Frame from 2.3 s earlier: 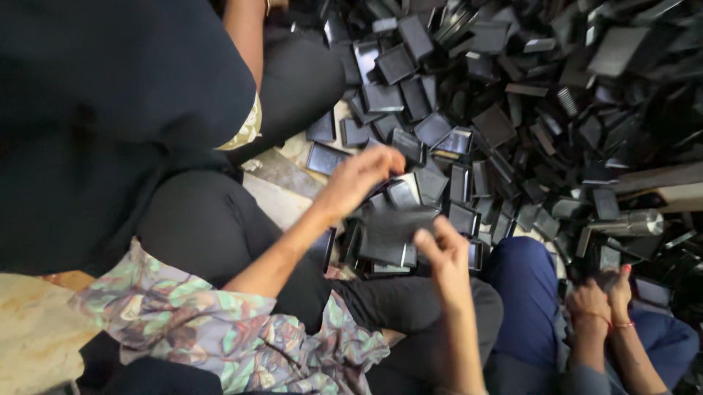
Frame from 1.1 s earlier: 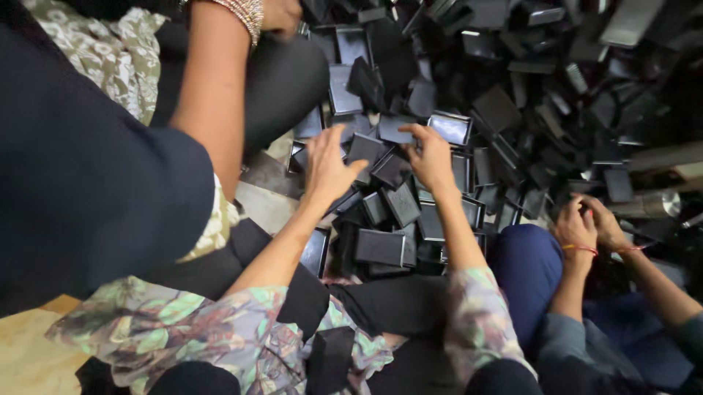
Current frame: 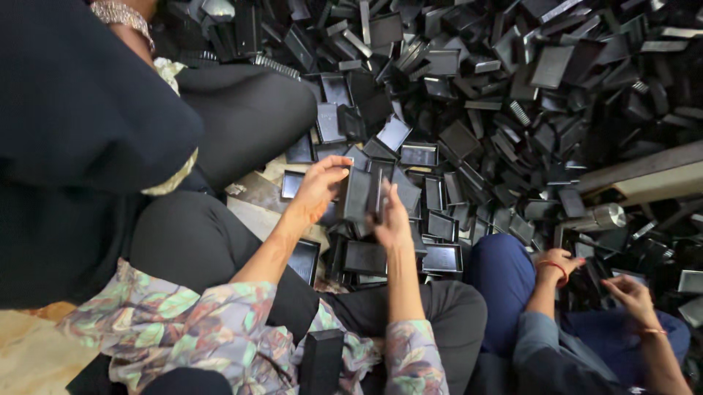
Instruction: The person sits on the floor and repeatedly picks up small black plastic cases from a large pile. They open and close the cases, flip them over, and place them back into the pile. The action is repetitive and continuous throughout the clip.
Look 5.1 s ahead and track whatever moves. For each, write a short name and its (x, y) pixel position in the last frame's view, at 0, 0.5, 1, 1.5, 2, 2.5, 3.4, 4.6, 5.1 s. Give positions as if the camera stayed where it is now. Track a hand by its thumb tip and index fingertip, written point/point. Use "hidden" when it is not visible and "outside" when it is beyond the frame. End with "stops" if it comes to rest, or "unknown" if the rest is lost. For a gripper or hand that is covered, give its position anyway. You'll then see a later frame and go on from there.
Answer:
black plastic case: (357, 195) (348, 181) (344, 197) (344, 194) (341, 196) (348, 194) (360, 211) (346, 220) (348, 225)
black plastic case half: (380, 193) (364, 187) (360, 187) (355, 189) (353, 192) hidden hidden hidden hidden
left hand: (348, 170)/(352, 162) (342, 154)/(366, 167) (343, 158)/(358, 157) (337, 160)/(363, 166) (335, 157)/(361, 164) (344, 165)/(365, 172) (361, 186)/(370, 188) (347, 185)/(366, 192) (352, 186)/(369, 194)
right hand: (395, 182)/(375, 176) (369, 182)/(359, 171) (360, 194)/(366, 179) (349, 190)/(363, 173) (345, 195)/(359, 178) (351, 204)/(362, 179) (363, 223)/(371, 199) (357, 224)/(366, 200) (353, 222)/(369, 199)

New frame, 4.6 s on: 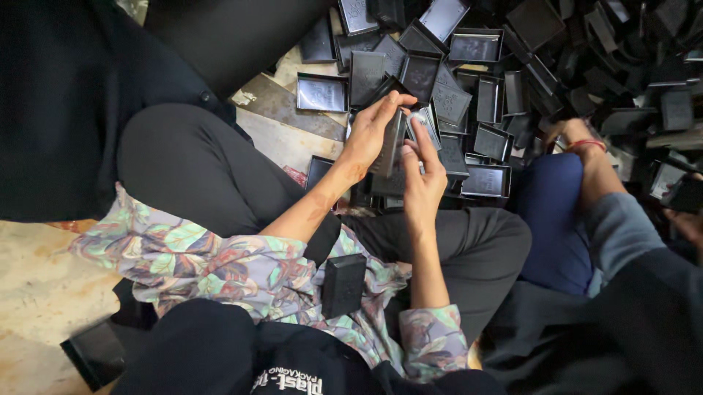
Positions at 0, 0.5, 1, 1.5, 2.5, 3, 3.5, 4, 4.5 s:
black plastic case: (390, 143) (394, 149) (378, 141) (424, 144) (382, 277) stops
black plastic case: hidden hidden hidden hidden (370, 137) (368, 142) (368, 160) (366, 149) (385, 125)
black plastic case half: hidden hidden hidden hidden hidden (462, 58) (381, 155) (376, 146) hidden
left hand: (391, 98)/(413, 106) (398, 101)/(418, 108) (371, 98)/(394, 113) (404, 122)/(402, 116) (354, 107)/(380, 100) (354, 108)/(376, 104) (345, 110)/(374, 117) (345, 110)/(373, 114) (350, 105)/(370, 94)
right hand: (402, 146)/(414, 117) (399, 145)/(419, 116) (373, 154)/(392, 117) (428, 154)/(439, 143) (443, 24)/(441, 32) (437, 55)/(455, 56) (367, 172)/(390, 140) (367, 160)/(379, 131) (387, 164)/(403, 131)

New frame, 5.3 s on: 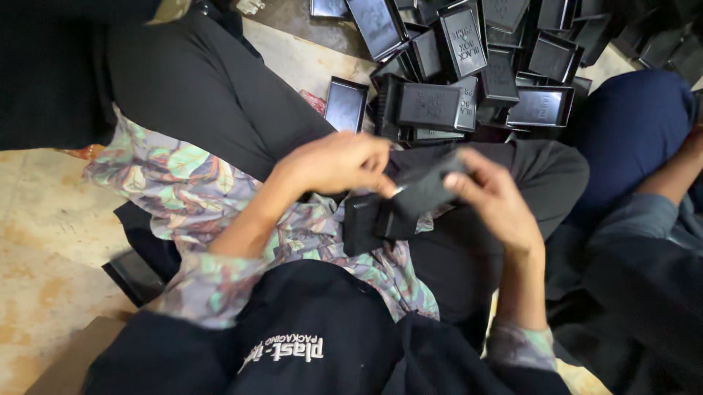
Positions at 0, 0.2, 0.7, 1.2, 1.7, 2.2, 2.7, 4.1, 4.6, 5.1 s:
black plastic case: (361, 225) (361, 225) (366, 238) (381, 237) (369, 74) hidden hidden hidden hidden hidden
black plastic case: (398, 219) (398, 219) (387, 237) (398, 233) (393, 44) hidden hidden hidden hidden hidden
black plastic case: (428, 187) (410, 215) (410, 237) (415, 225) (401, 5) hidden hidden hidden hidden hidden
left hand: (387, 192)/(368, 172) (364, 222)/(362, 195) (374, 223)/(392, 197) (419, 206)/(410, 167) outside (393, 55)/(403, 64) (394, 75)/(399, 82) (396, 86)/(398, 92) (443, 8)/(448, 22) outside
right hand: (443, 175)/(438, 154) (415, 218)/(414, 174) (399, 258)/(403, 206) (418, 252)/(419, 176) (415, 28)/outside (486, 175)/(549, 92) (668, 39)/outside (672, 57)/outside unknown

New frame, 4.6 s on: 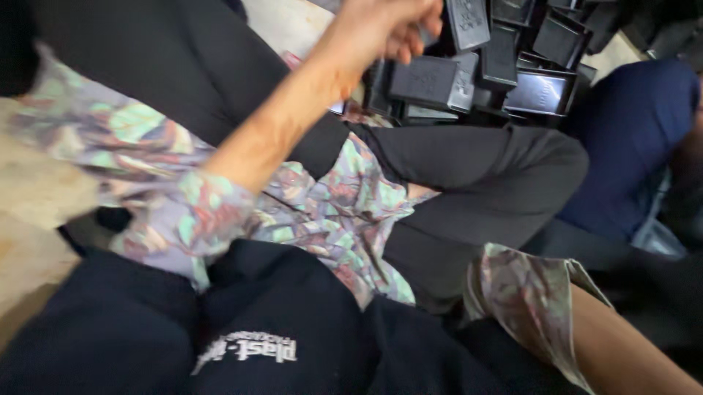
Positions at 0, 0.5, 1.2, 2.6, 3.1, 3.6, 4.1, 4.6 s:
black plastic case: hidden hidden outside outside (348, 0) outside (378, 167) (351, 208)
black plastic case half: hidden hidden outside outside (352, 3) hidden hidden hidden
left hand: (416, 8)/(423, 24) outside outside outside outside outside (390, 143)/(388, 141) (408, 62)/(409, 60)

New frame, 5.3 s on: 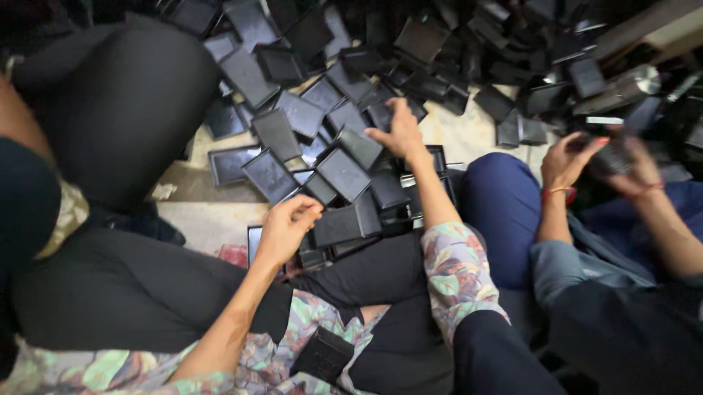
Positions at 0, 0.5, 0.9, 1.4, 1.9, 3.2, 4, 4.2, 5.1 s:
black plastic case: hidden (391, 123) (326, 184) (293, 214) (281, 211) (324, 333) stops
black plastic case: hidden hidden hidden hidden hidden (345, 113) (316, 182) (307, 187) (314, 192)
left hand: (316, 209)/(318, 209) (308, 213)/(310, 213) (276, 182)/(289, 168) (277, 171)/(302, 165) (258, 164)/(291, 168) (248, 144)/(272, 135) (271, 150)/(312, 135) (269, 150)/(309, 136) (293, 146)/(326, 151)
right hand: (367, 133)/(390, 102) (378, 130)/(392, 102) (320, 194)/(324, 154) (294, 209)/(295, 177) (275, 228)/(280, 182) (345, 128)/(352, 89) unknown

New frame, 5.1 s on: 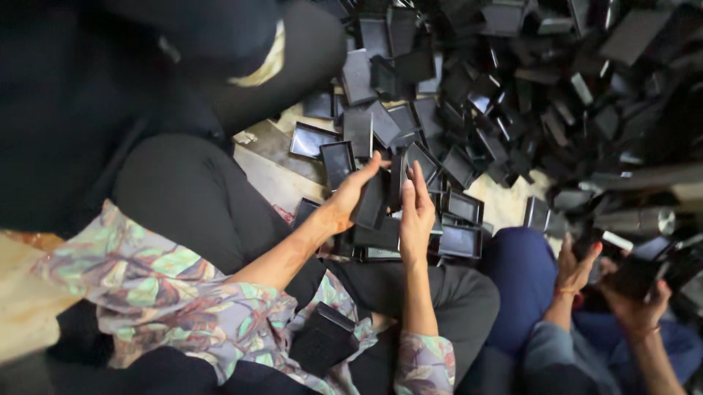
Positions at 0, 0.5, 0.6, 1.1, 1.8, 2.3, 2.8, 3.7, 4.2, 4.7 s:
black plastic case: (371, 197) (379, 179) (375, 179) (373, 174) (379, 176) (408, 178) (361, 244) hidden hidden hidden
black plastic case half: hidden hidden hidden hidden hidden hidden hidden (374, 159) (353, 177) (359, 187)
black plastic case half: (398, 179) (386, 172) (382, 175) hidden hidden hidden hidden hidden hidden hidden
left hand: (373, 151)/(396, 168) (370, 140)/(389, 150) (371, 143)/(388, 153) (371, 148)/(387, 156) (373, 155)/(390, 162) (377, 156)/(388, 155) (366, 212)/(366, 213) (353, 151)/(355, 151) (359, 141)/(372, 151) (374, 158)/(381, 167)
right hand: (408, 182)/(412, 163) (382, 182)/(395, 159) (377, 183)/(390, 161) (377, 185)/(384, 158) (378, 188)/(386, 162) (397, 204)/(414, 185) (424, 214)/(406, 195) (392, 164)/(395, 165) (463, 108)/(464, 105) unknown

